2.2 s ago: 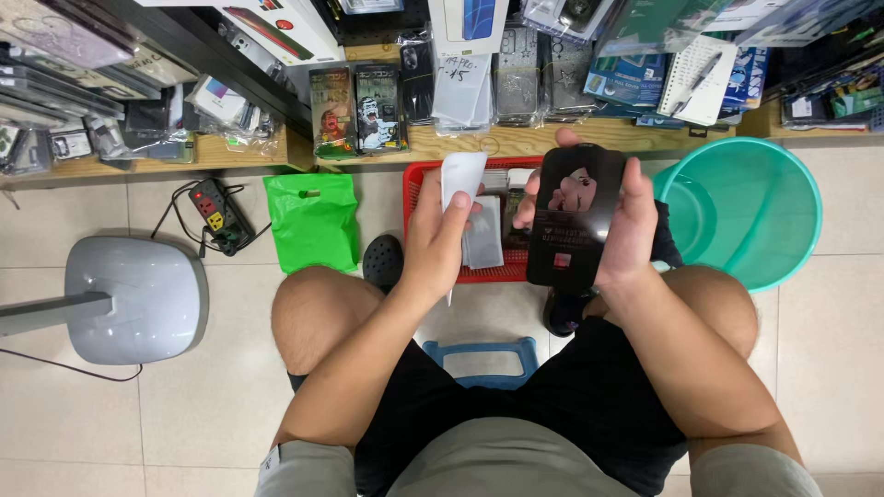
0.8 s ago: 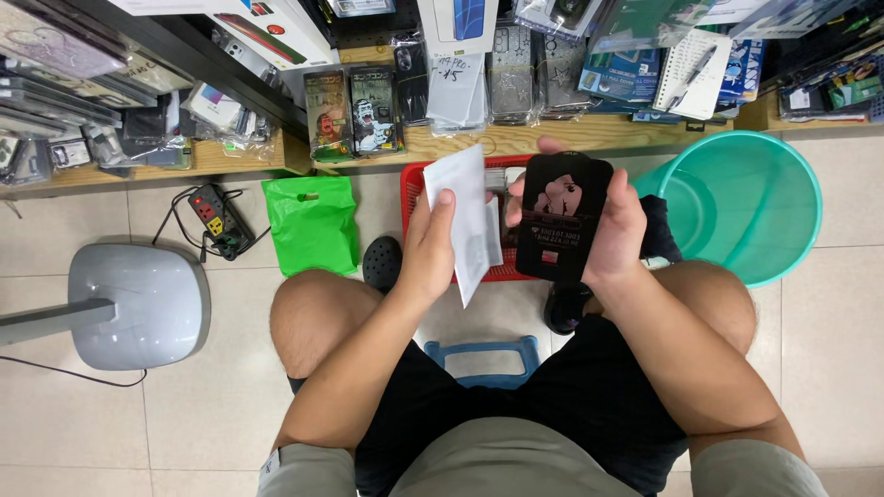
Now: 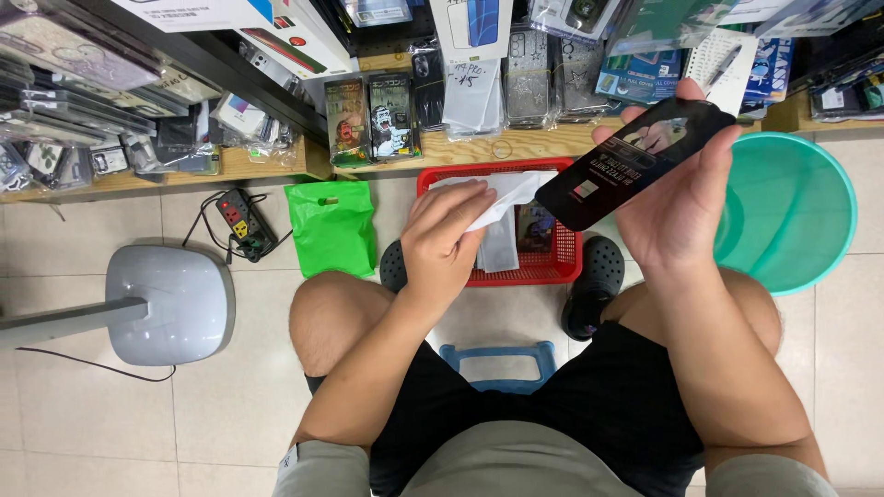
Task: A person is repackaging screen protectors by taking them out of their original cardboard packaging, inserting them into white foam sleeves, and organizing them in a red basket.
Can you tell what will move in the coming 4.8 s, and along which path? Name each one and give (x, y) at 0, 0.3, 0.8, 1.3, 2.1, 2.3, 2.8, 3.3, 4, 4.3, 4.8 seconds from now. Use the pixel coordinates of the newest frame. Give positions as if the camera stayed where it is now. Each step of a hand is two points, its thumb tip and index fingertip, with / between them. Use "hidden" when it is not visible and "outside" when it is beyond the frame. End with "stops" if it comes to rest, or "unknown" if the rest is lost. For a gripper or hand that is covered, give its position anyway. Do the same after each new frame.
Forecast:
black screen protector: (635, 163) (617, 160) (586, 170) (523, 180) hidden hidden hidden hidden hidden hidden hidden
white foam sleeve: (500, 196) (507, 199) (530, 211) (506, 241) (492, 236) (477, 204) (512, 240) (493, 233) stops
left hand: (483, 207)/(493, 197) (478, 212)/(500, 199) (517, 222)/(523, 201) (495, 212)/(505, 220) (487, 194)/(495, 190) (451, 167)/(456, 159) (398, 170)/(391, 144) (390, 169)/(379, 143) (394, 156)/(378, 130) (399, 157)/(385, 131) (377, 146)/(359, 114)
right hand: (732, 136)/(683, 90) (702, 133)/(668, 102) (630, 147)/(662, 112) (567, 181)/(529, 163) (527, 206)/(521, 170) (511, 207)/(507, 203) (526, 244)/(527, 236) (505, 242)/(516, 232) (453, 246)/(471, 232) (473, 242)/(482, 237) (486, 180)/(486, 174)

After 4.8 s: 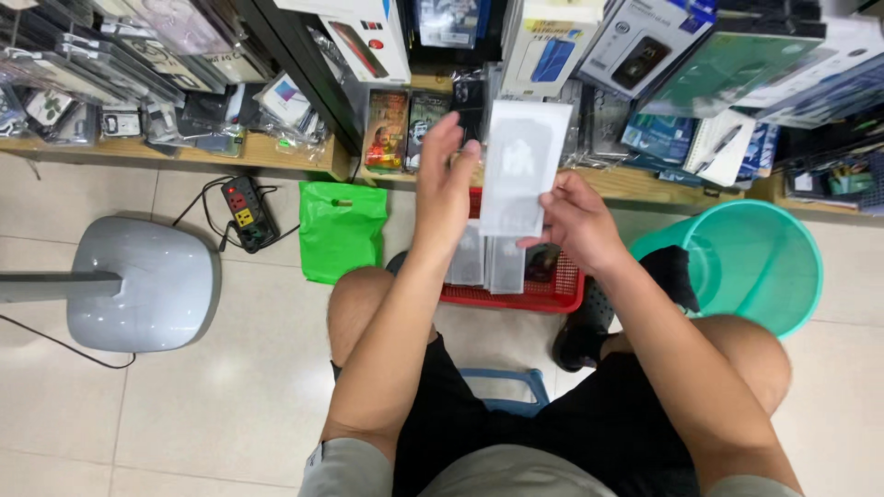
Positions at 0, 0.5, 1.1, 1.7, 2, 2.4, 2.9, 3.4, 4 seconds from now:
white foam sleeve: (522, 168) (552, 205) (564, 201) (533, 210) (588, 292) (599, 314) (574, 287) (550, 292) (582, 322)
black screen protector: hidden hidden (566, 133) (541, 124) (626, 210) (681, 199) (615, 221) (580, 232) (579, 259)
left hand: (476, 145)/(456, 114) (516, 152)/(593, 156) (541, 166)/(611, 196) (503, 162)/(575, 179) (568, 214)/(633, 275) (597, 245)/(646, 289) (564, 206)/(584, 209) (555, 206)/(573, 214) (547, 225)/(586, 239)
right hand: (546, 196)/(544, 191) (546, 270)/(538, 265) (543, 261)/(539, 247) (552, 264)/(537, 261) (692, 235)/(617, 163) (774, 170)/(719, 115) (691, 178)/(637, 136) (658, 186)/(604, 154) (658, 203)/(594, 178)

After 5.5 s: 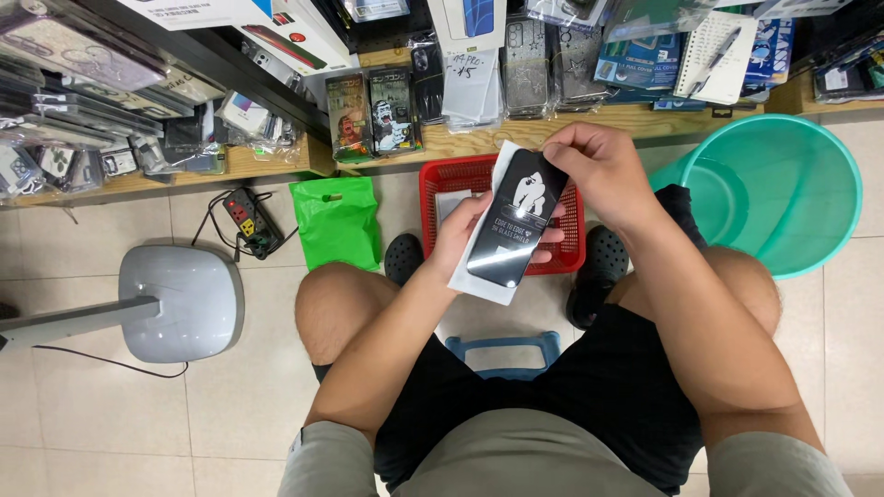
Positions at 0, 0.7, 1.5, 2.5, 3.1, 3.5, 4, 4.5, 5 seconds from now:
white foam sleeve: (493, 235) (480, 215) (439, 194) (421, 194) (475, 217) (457, 205) (417, 183) (431, 187) (430, 181)
black screen protector: (517, 218) (499, 209) (450, 185) (440, 181) (499, 213) (484, 206) (441, 182) (443, 184) (431, 186)
left hand: (495, 196)/(544, 194) (464, 190)/(530, 183) (408, 160)/(484, 155) (397, 158)/(460, 142) (471, 193)/(509, 179) (447, 176)/(495, 170) (397, 153)/(461, 142) (394, 159)/(464, 145) (375, 152)/(457, 138)
right hand: (546, 148)/(540, 150) (540, 210)/(532, 131) (472, 319)/(441, 270) (463, 312)/(428, 266) (485, 244)/(470, 167) (469, 267)/(446, 193) (462, 322)/(430, 267) (472, 313)/(442, 264) (503, 305)/(474, 247)

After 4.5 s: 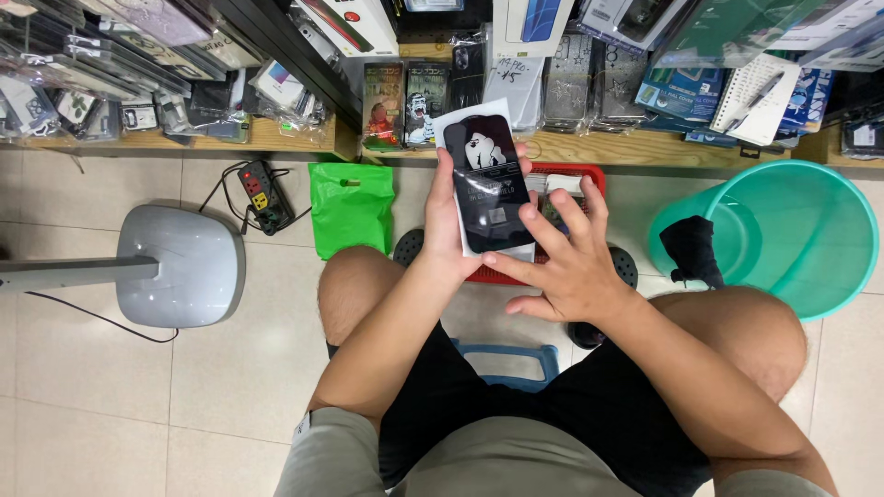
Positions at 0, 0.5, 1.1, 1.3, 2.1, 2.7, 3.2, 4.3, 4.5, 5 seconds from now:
white foam sleeve: (477, 185) (478, 178) (525, 205) (529, 204) (525, 189) (517, 190) (543, 183) (570, 200) (576, 201) (580, 201)
black screen protector: (489, 184) (478, 184) (514, 213) (523, 209) (527, 214) (534, 196) (560, 184) (575, 217) (581, 219) (587, 220)
left hand: (444, 152)/(516, 148) (429, 141)/(512, 140) (475, 173)/(548, 196) (487, 170)/(569, 201) (519, 186)/(551, 194) (516, 185)/(538, 179) (565, 266)/(557, 154) (583, 261)/(585, 174) (581, 268)/(587, 185) (582, 268)/(590, 189)
right hand: (505, 316)/(483, 262) (541, 311)/(519, 249) (566, 293)/(555, 211) (579, 285)/(564, 198) (569, 300)/(547, 216) (543, 317)/(512, 255) (599, 308)/(552, 231) (590, 265)/(595, 189) (618, 255)/(607, 178) (647, 258)/(610, 178)

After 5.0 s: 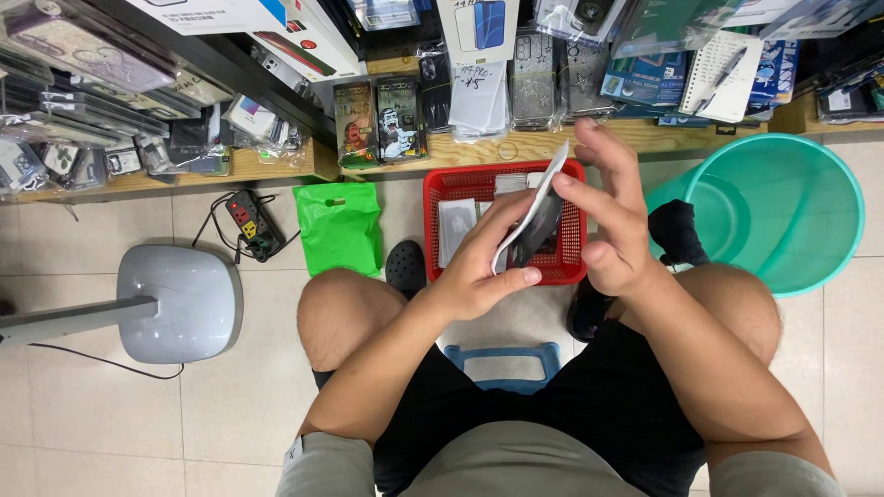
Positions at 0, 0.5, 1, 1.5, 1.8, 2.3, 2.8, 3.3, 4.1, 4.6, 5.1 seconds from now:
white foam sleeve: (532, 207) (554, 206) (517, 190) (487, 200) (481, 211) (489, 197) (503, 196) (512, 197) (536, 206) (496, 234) (473, 243)
black screen protector: (539, 225) (544, 230) (578, 198) (545, 233) (639, 180) (632, 164) (636, 166) (635, 166) (577, 169) hidden hidden
left hand: (542, 273)/(540, 194) (544, 261)/(539, 183) (492, 198)/(500, 199) (496, 194)/(501, 202) (492, 209)/(496, 200) (476, 201)/(487, 193) (486, 206)/(496, 195) (479, 208)/(498, 196) (529, 216)/(531, 218) (526, 208)/(514, 232) (518, 203)/(510, 222)
right hand: (596, 259)/(554, 182) (556, 243)/(564, 149) (615, 157)/(608, 111) (552, 223)/(540, 161) (738, 148)/(679, 96) (719, 143)/(688, 109) (708, 155)/(706, 119) (697, 159)/(714, 123) (580, 197)/(605, 131) (565, 177)/(534, 160) (530, 191)/(515, 173)

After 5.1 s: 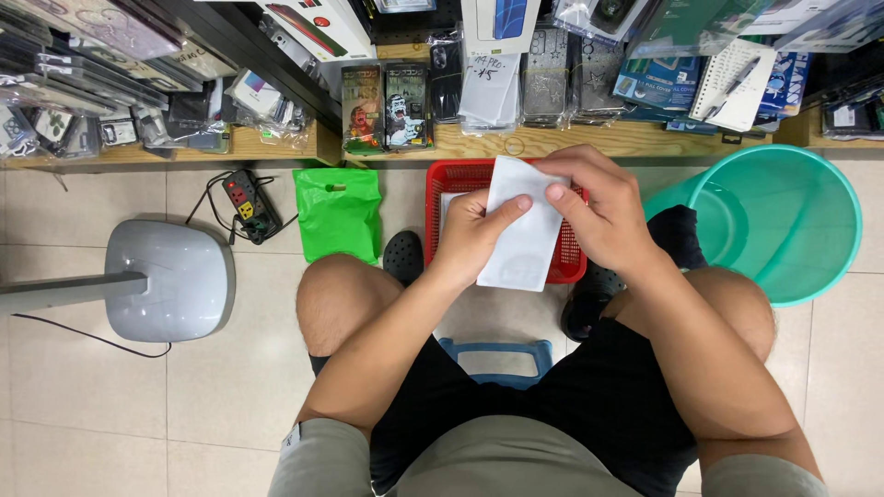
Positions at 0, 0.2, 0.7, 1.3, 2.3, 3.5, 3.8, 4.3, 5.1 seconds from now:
white foam sleeve: (524, 225) (493, 198) (525, 194) (496, 224) (478, 216) hidden hidden hidden hidden
white foam sleeve: hidden hidden hidden hidden (476, 193) (497, 153) (486, 156) (495, 169) (493, 185)
black screen protector: hidden hidden hidden hidden hidden hidden hidden (486, 87) (490, 104)
left hand: (535, 196)/(525, 214) (504, 170)/(501, 184) (432, 151)/(431, 135) (444, 162)/(442, 146) (470, 216)/(461, 202) (449, 139)/(527, 135) (445, 147)/(526, 139) (454, 163)/(535, 167) (446, 189)/(521, 179)
right hand: (550, 184)/(535, 165) (527, 197)/(524, 164) (536, 201)/(544, 197) (520, 248)/(535, 233) (461, 202)/(471, 201) (516, 244)/(539, 221) (507, 237)/(532, 211) (514, 226)/(537, 222) (546, 228)/(531, 218)

